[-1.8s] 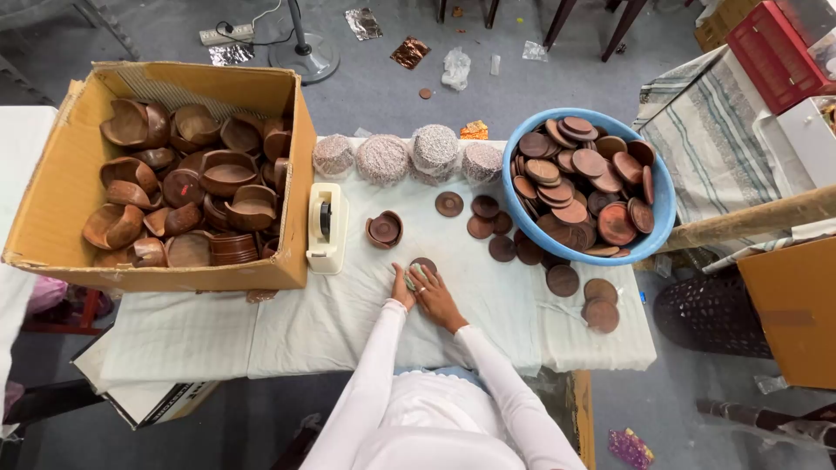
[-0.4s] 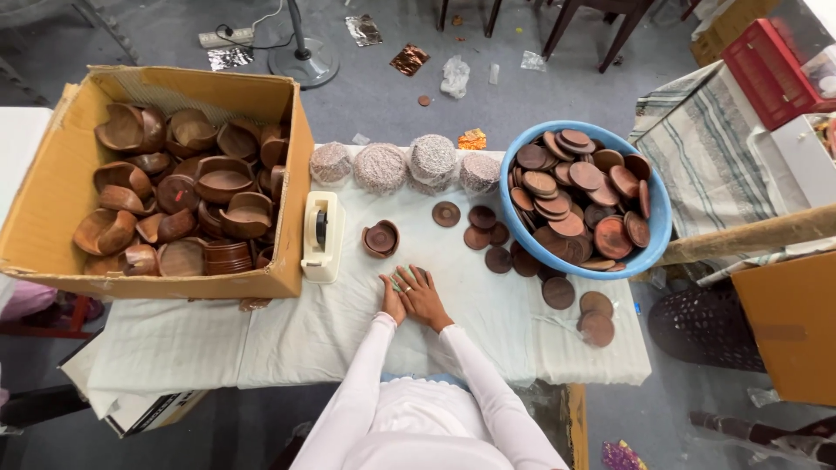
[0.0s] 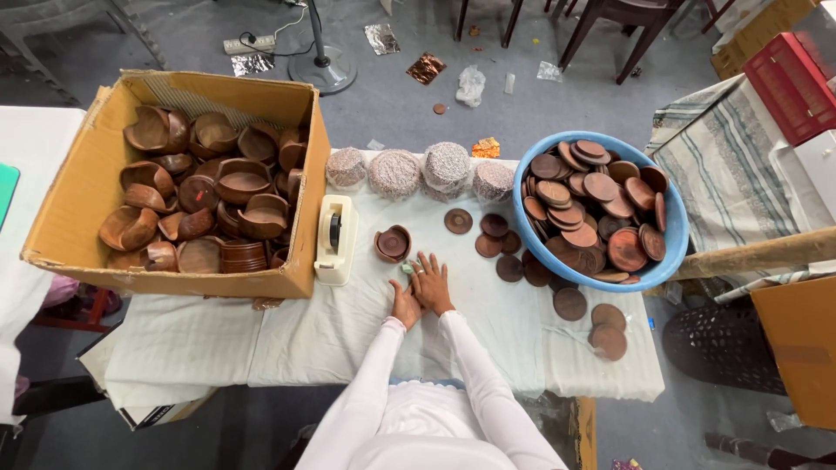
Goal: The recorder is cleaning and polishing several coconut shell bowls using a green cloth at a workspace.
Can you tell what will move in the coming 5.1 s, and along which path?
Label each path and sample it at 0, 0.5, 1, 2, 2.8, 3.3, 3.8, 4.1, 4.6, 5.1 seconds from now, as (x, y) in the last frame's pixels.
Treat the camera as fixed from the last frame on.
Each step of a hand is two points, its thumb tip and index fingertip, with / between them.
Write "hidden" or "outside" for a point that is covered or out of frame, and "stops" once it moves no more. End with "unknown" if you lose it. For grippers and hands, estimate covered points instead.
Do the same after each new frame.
green cloth: (410, 268) (411, 289) (413, 270) (418, 301) (425, 295) (426, 296) (452, 213) (451, 211) (433, 279) (429, 283)
round brown wooden coaster: hidden (413, 289) (417, 284) (415, 295) (391, 243) stops
left hand: (387, 277)/(419, 272) (390, 277)/(416, 275) (388, 277)/(422, 273) (417, 280)/(421, 281) (408, 266)/(397, 236) (412, 274)/(397, 233) (415, 276)/(393, 230) (415, 276)/(394, 230) (420, 281)/(398, 236) (423, 273)/(440, 276)
right hand: (413, 274)/(411, 259) (408, 302)/(401, 280) (415, 279)/(413, 260) (417, 311)/(414, 288) (426, 309)/(424, 287) (431, 307)/(424, 288) (456, 216)/(457, 208) (441, 224)/(452, 201) (422, 289)/(433, 267) (430, 290)/(432, 277)

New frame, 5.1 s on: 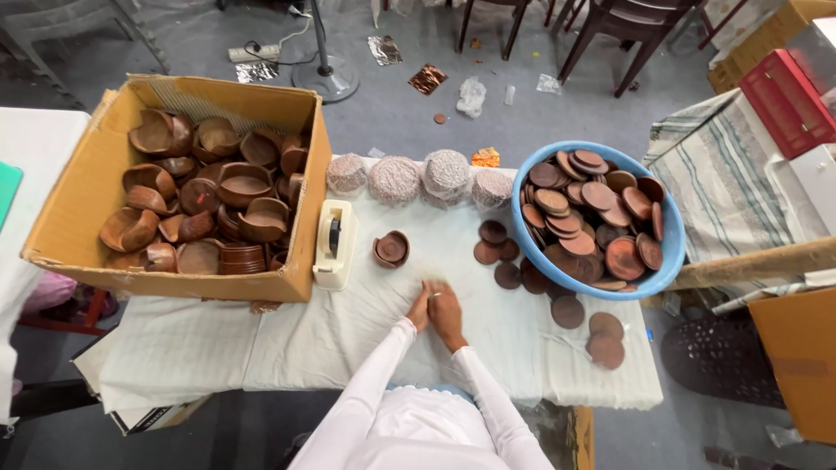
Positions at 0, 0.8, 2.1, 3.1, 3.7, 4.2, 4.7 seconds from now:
green cloth: (432, 287) (423, 298) (415, 287) (422, 297) (424, 278) (436, 291) (425, 289)
left hand: (427, 278)/(444, 282) (398, 283)/(432, 282) (396, 281)/(424, 278) (416, 283)/(427, 278) stops
right hand: (434, 294)/(436, 281) (425, 309)/(417, 294) (421, 295)/(415, 276) (433, 305)/(425, 291) (429, 287)/(427, 271) (446, 296)/(440, 281) (421, 295)/(424, 288)

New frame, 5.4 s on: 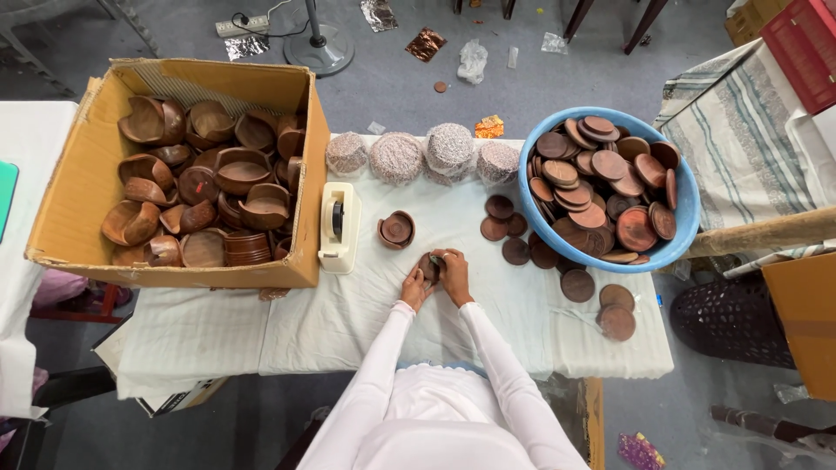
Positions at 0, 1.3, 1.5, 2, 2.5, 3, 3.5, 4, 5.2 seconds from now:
right hand: (440, 261)/(432, 251) (434, 263)/(423, 256) (430, 266)/(420, 259) (444, 272)/(444, 264) (440, 259)/(432, 252) (444, 279)/(434, 274) (427, 270)/(418, 259) (444, 275)/(438, 265) (429, 273)/(422, 261)

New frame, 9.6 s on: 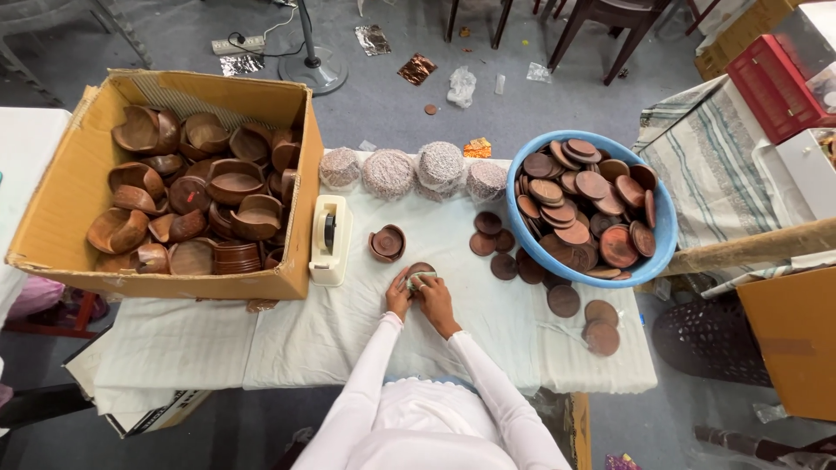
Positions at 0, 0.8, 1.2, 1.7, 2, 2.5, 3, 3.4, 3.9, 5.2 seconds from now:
green cloth: (419, 279) (419, 267) (427, 267) (420, 277) (421, 266) (419, 281) (423, 266) (422, 277) (424, 259) (424, 276)
right hand: (419, 290)/(414, 277) (418, 274)/(414, 262) (425, 275)/(419, 261) (421, 290)/(413, 277) (420, 269)/(417, 260) (423, 293)/(416, 279) (425, 272)/(420, 259) (421, 292)/(414, 277) (419, 272)/(418, 255) (422, 297)/(411, 279)

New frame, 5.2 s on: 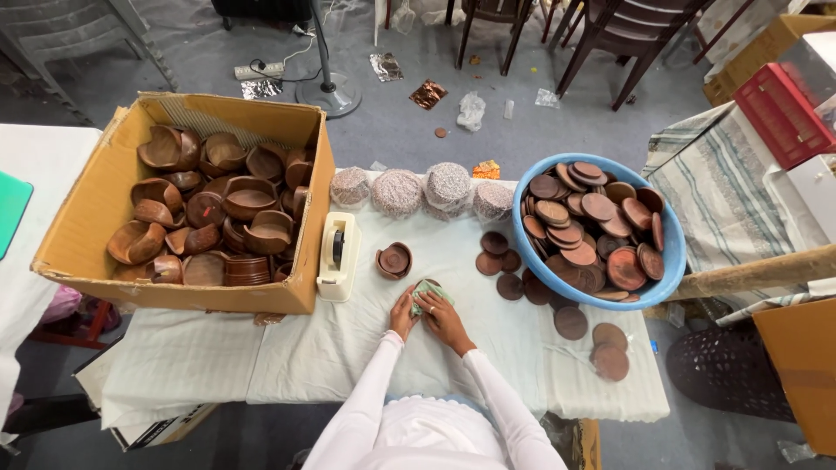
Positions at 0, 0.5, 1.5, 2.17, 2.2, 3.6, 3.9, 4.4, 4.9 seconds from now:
right hand: (425, 314)/(414, 296) (424, 289)/(420, 279) (418, 298)/(409, 284) (426, 292)/(420, 279) (423, 292)/(416, 279) (425, 291)/(418, 277) (424, 292)/(420, 283) (415, 299)/(414, 285) (416, 300)/(414, 285)

